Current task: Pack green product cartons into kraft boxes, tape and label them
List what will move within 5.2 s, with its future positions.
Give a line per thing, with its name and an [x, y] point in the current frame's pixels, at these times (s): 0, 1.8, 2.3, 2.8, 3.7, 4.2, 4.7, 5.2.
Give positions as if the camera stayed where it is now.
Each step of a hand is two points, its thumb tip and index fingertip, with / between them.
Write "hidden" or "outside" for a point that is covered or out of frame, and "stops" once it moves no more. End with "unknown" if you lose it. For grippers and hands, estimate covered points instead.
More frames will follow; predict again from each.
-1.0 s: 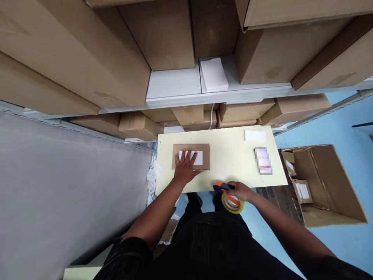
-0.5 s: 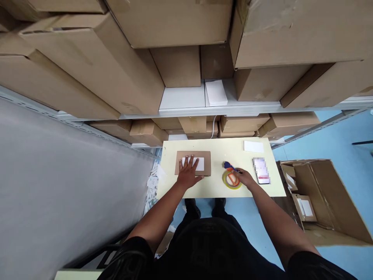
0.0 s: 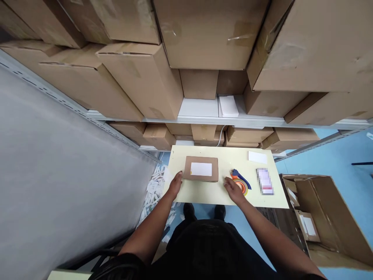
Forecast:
tape dispenser with yellow tape roll: [240, 184] [239, 161] [204, 109] [201, 107] [203, 104] stops
flat kraft box with white label: [201, 169] [201, 169] [201, 169] [201, 169] [205, 176] [205, 176] [204, 176] [208, 175]
right hand: [226, 183]/[225, 178] [243, 159]/[243, 153] [200, 107]/[205, 99] [207, 101]/[208, 96] [222, 182]/[220, 179] [222, 179]/[221, 180] [221, 193]/[224, 188] [232, 193]/[232, 194]

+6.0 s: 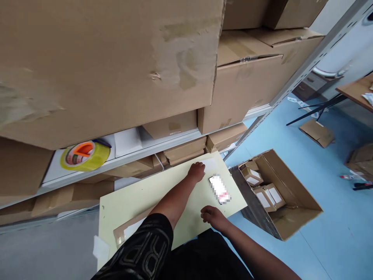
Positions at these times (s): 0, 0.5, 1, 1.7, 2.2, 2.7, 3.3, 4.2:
white adhesive label: [210, 164] [208, 163] [207, 162] [220, 160] [224, 167] [230, 176] [158, 208] [132, 245]
left hand: [204, 173]/[205, 170] [200, 170]/[202, 171] [200, 165]/[202, 165] [214, 164]/[214, 157] [213, 165]/[214, 157] [208, 169]/[209, 174] [117, 249]/[123, 250] outside
right hand: [202, 216]/[201, 214] [204, 209]/[204, 210] [210, 189]/[209, 189] [228, 156]/[227, 160] unknown

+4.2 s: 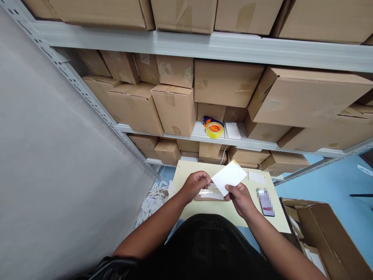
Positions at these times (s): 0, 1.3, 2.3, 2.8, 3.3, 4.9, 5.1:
flat kraft box with white label: [210, 193] [210, 193] [210, 193] [210, 193] [210, 193] [218, 183] [225, 178]
white adhesive label: [229, 177] [225, 192] [202, 187] [201, 184] [208, 188] [218, 184] [225, 178]
white label backing paper: hidden [223, 191] [161, 202] hidden hidden hidden hidden
left hand: [211, 180]/[210, 182] [222, 191]/[221, 192] [159, 206]/[157, 210] [141, 202]/[139, 204] [195, 184]/[197, 194] [208, 180]/[206, 178] [215, 173]/[214, 171]
right hand: [225, 185]/[226, 187] [229, 190]/[231, 185] [213, 182]/[214, 187] [209, 184]/[210, 187] [221, 192]/[222, 190] [235, 188]/[231, 183] [243, 183]/[240, 181]

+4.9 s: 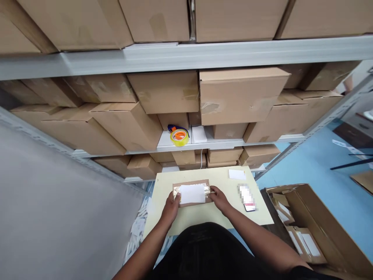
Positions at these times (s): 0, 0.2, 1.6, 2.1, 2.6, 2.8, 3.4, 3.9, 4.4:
flat kraft box with white label: [192, 193] [198, 186] [358, 234] [360, 242] hidden hidden hidden hidden hidden
white adhesive label: [192, 194] [198, 186] [359, 231] [366, 242] hidden hidden hidden hidden hidden
left hand: [178, 192]/[179, 189] [184, 184]/[186, 181] [362, 210]/[346, 202] [311, 189]/[304, 191] [251, 174]/[249, 176] [240, 185]/[238, 185] outside/[199, 272] outside outside
right hand: [209, 194]/[207, 189] [215, 187]/[214, 185] outside [360, 239]/[349, 241] [301, 195]/[298, 201] [286, 184]/[283, 189] [235, 204]/[233, 206] [175, 268]/[179, 263] outside

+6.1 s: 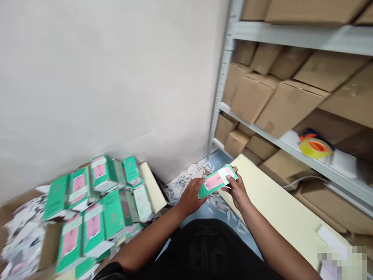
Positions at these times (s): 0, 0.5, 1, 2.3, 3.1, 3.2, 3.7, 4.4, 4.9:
green product carton: [217, 181] [268, 189] [269, 187] [270, 193] [262, 186] [263, 186] [268, 189] [283, 191] [283, 191]
pink bottle: hidden hidden hidden [270, 192] [266, 187] [266, 186] [284, 183] [297, 188] [296, 186]
left hand: [207, 197]/[206, 178] [254, 198]/[252, 190] [264, 188]/[271, 186] [266, 191]/[266, 179] [260, 193]/[263, 181] [261, 195]/[265, 181] [263, 194]/[266, 184] [304, 183]/[299, 174] [306, 179]/[302, 176]
right hand: [228, 174]/[229, 172] [270, 189]/[277, 182] [264, 194]/[271, 184] [280, 198]/[274, 193] [263, 189]/[269, 187] [263, 190]/[268, 187] [285, 186]/[293, 185] [292, 204]/[296, 194] [294, 197]/[289, 190]

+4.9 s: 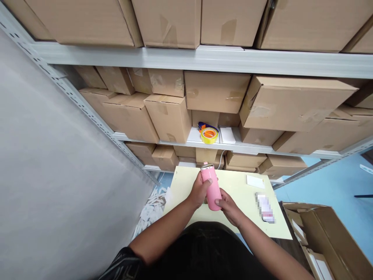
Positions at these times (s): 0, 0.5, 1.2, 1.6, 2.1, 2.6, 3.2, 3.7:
green product carton: [207, 197] [207, 197] [207, 197] [207, 197] [210, 189] [207, 196] stops
pink bottle: [212, 187] [213, 186] [211, 185] [212, 185] [224, 180] [213, 185] [211, 191] [209, 192]
left hand: [212, 178]/[212, 172] [214, 177]/[212, 171] [210, 173]/[211, 170] [216, 181]/[212, 171] [217, 191]/[216, 175] [205, 201]/[206, 185] stops
right hand: [214, 200]/[212, 191] [211, 200]/[214, 189] [213, 194]/[211, 187] [217, 190]/[221, 181] [225, 175]/[234, 166] [214, 187]/[221, 174] [209, 198]/[211, 185] [216, 197]/[216, 184]

